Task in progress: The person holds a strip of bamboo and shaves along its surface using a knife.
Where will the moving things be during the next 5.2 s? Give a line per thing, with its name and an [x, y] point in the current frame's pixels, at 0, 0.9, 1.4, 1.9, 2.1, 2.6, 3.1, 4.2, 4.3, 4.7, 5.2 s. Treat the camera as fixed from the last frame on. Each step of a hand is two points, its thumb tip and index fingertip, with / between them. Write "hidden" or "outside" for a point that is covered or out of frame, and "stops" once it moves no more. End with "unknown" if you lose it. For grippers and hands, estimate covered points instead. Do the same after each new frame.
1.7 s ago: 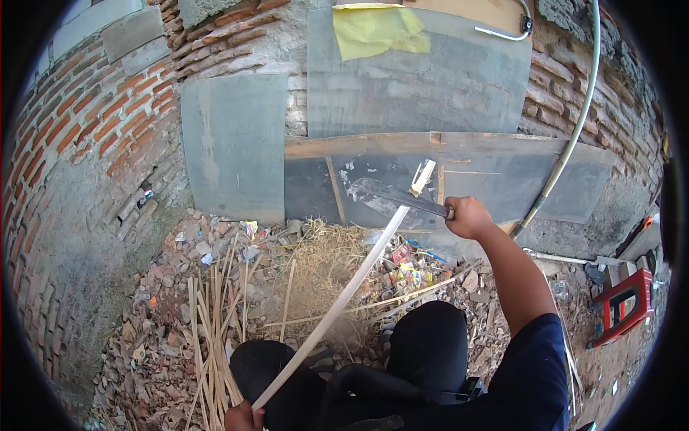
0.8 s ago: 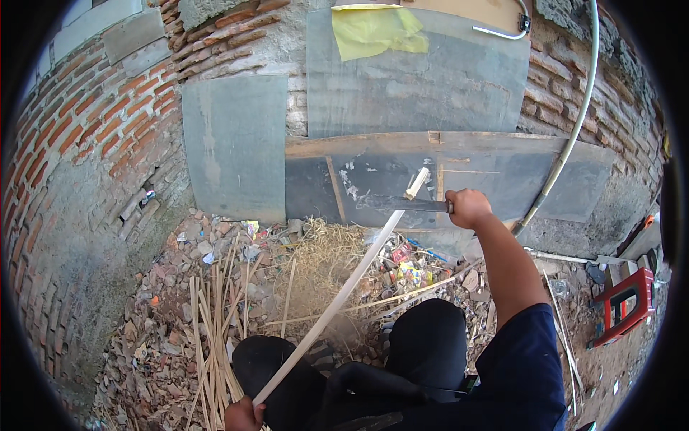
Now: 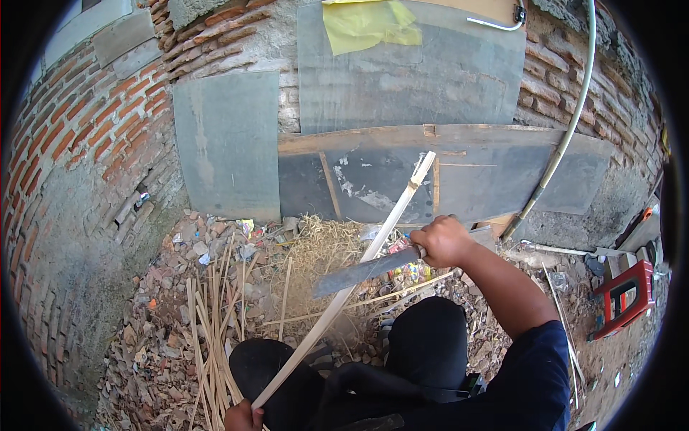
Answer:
long pale bamboo strip: [344, 293] [340, 284] [345, 290] [343, 294] [346, 289] [345, 289] [342, 290] [334, 284] [344, 291] [323, 294] [305, 298]
long steel knife: [377, 266] [390, 223] [405, 191] [374, 260] [416, 202] [406, 204] [414, 197] [409, 198] [395, 196] [343, 210] [300, 292]
left hand: [262, 406]/[256, 404] [263, 403]/[256, 401] [264, 403]/[258, 400] [263, 405]/[256, 401] [266, 407]/[252, 408] [263, 401]/[257, 396] [264, 403]/[252, 405] [259, 409]/[252, 411] [260, 413]/[254, 416] [272, 412]/[259, 412] [267, 416]/[259, 421]
right hand: [426, 248]/[423, 242] [436, 234]/[434, 221] [449, 207]/[447, 198] [423, 260]/[418, 250] [454, 213]/[452, 207] [435, 239]/[437, 225] [453, 214]/[451, 207] [388, 249]/[390, 244] [380, 251]/[380, 244] [339, 276]/[334, 267] [359, 282]/[351, 275]

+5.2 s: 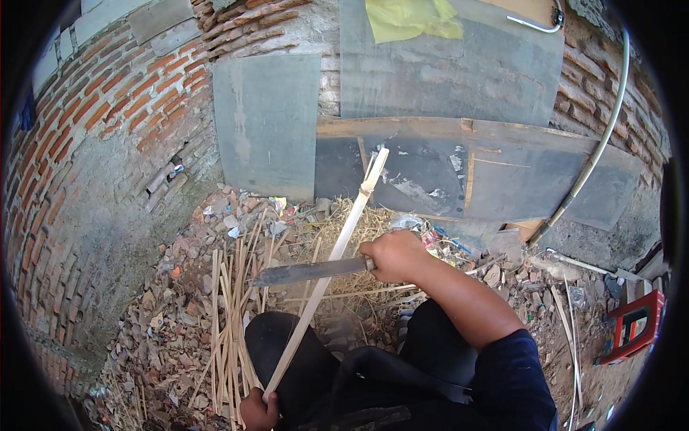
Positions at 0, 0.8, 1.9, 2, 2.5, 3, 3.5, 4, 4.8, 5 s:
long steel knife: [323, 269] [359, 198] [369, 205] [367, 218] [371, 209] [345, 240] [381, 217] [352, 249] [376, 211] [347, 257]
right hand: [381, 265]/[374, 257] [396, 231]/[397, 223] [409, 231]/[407, 220] [408, 235]/[403, 225] [411, 222]/[411, 217] [392, 252]/[388, 244] [418, 236]/[417, 228] [396, 255]/[392, 251] [411, 239]/[406, 229] [396, 259]/[387, 253]

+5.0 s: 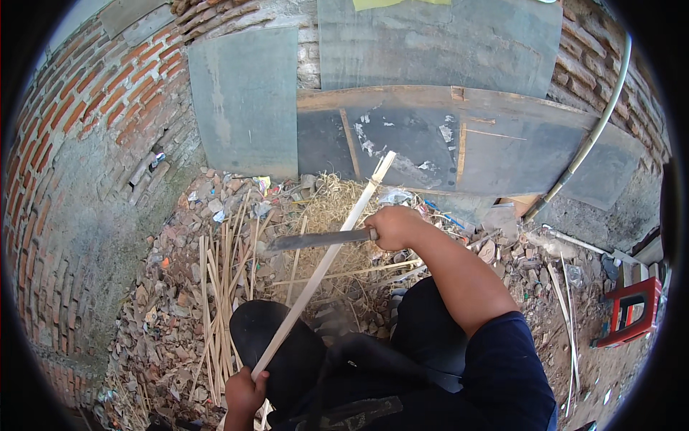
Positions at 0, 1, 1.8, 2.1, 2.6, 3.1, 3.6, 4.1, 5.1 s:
long pale bamboo strip: [326, 262] [319, 261] [321, 256] [321, 255] [315, 254] [314, 252] [320, 254] [320, 253] [310, 247]
long steel knife: [332, 238] [325, 239] [354, 191] [308, 274] [365, 175] [304, 275] [367, 166] [310, 265] [353, 168]
right hand: [384, 239]/[375, 232] [378, 236]/[371, 228] [392, 214]/[388, 208] [364, 255]/[356, 247] [399, 214]/[396, 205] [362, 251]/[355, 245] [392, 215]/[395, 213] [365, 252]/[357, 245] [390, 206]/[391, 195]

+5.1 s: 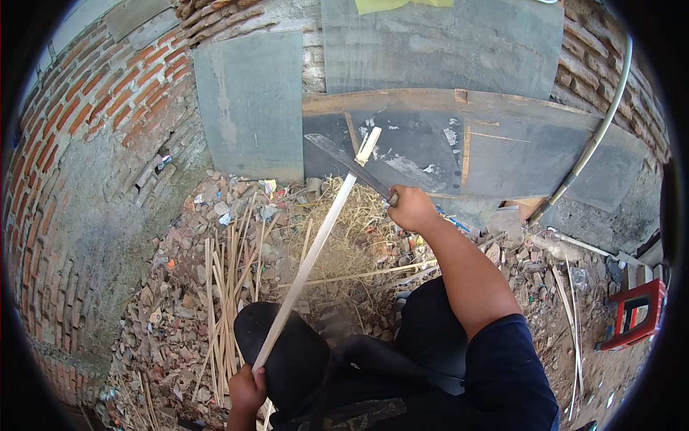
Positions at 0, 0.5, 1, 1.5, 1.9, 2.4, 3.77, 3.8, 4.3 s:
long steel knife: [357, 171] [336, 211] [372, 183] [354, 186] [350, 185] [366, 181] [329, 234] [322, 245] [373, 183]
right hand: [395, 210]/[395, 199] [385, 226]/[379, 217] [417, 203]/[416, 195] [393, 216]/[389, 205] [397, 201]/[396, 193] [408, 207]/[406, 197] [384, 234]/[377, 226] [378, 241]/[369, 234] [414, 211]/[414, 204]

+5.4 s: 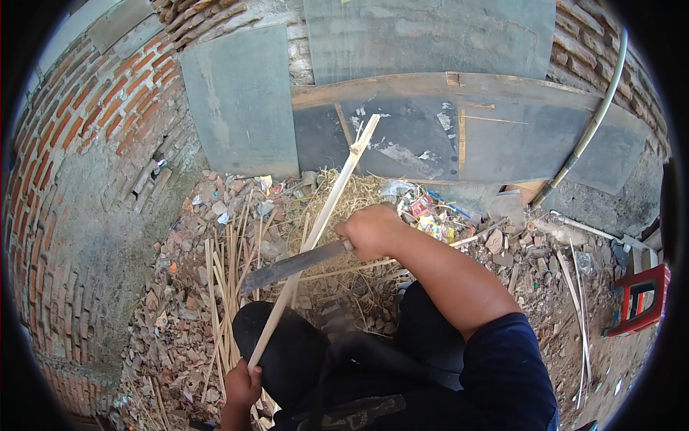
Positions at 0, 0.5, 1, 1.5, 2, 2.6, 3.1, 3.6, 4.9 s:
long pale bamboo strip: [312, 240] [322, 240] [319, 242] [324, 251] [325, 248] [325, 248] [324, 246] [325, 247] [320, 242]
long steel knife: [305, 261] [364, 152] [313, 257] [367, 172] [332, 220] [370, 166] [329, 221] [368, 165] [368, 167]
right hand: [364, 244]/[355, 237] [394, 202]/[396, 197] [372, 243]/[363, 237] [410, 198]/[412, 191] [386, 227]/[378, 219] [411, 195]/[409, 187] [381, 229]/[376, 221] [408, 192]/[410, 184] [411, 195]/[409, 185]

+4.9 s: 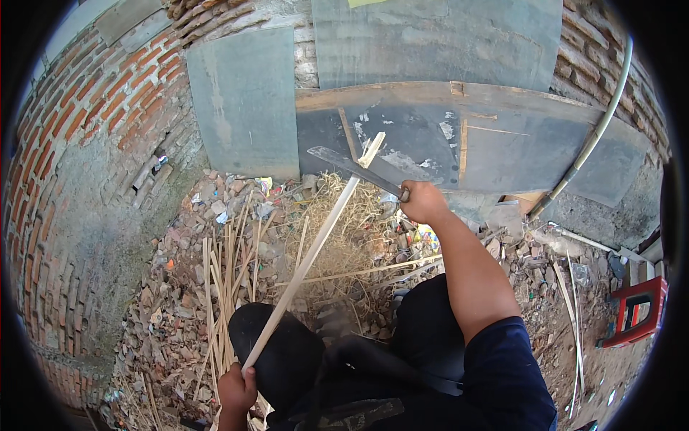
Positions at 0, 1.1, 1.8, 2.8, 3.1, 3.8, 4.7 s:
long pale bamboo strip: [315, 248] [311, 255] [321, 276] [317, 259] [315, 254] [322, 258] [319, 247]
long steel knife: [365, 175] [294, 284] [370, 174] [369, 170] [364, 169] [370, 168] [304, 266]
right hand: [407, 203]/[405, 193] [347, 269]/[339, 259] [404, 208]/[404, 200] [411, 198]/[412, 191] [396, 209]/[396, 198] [411, 190]/[411, 183] [361, 251]/[355, 245]

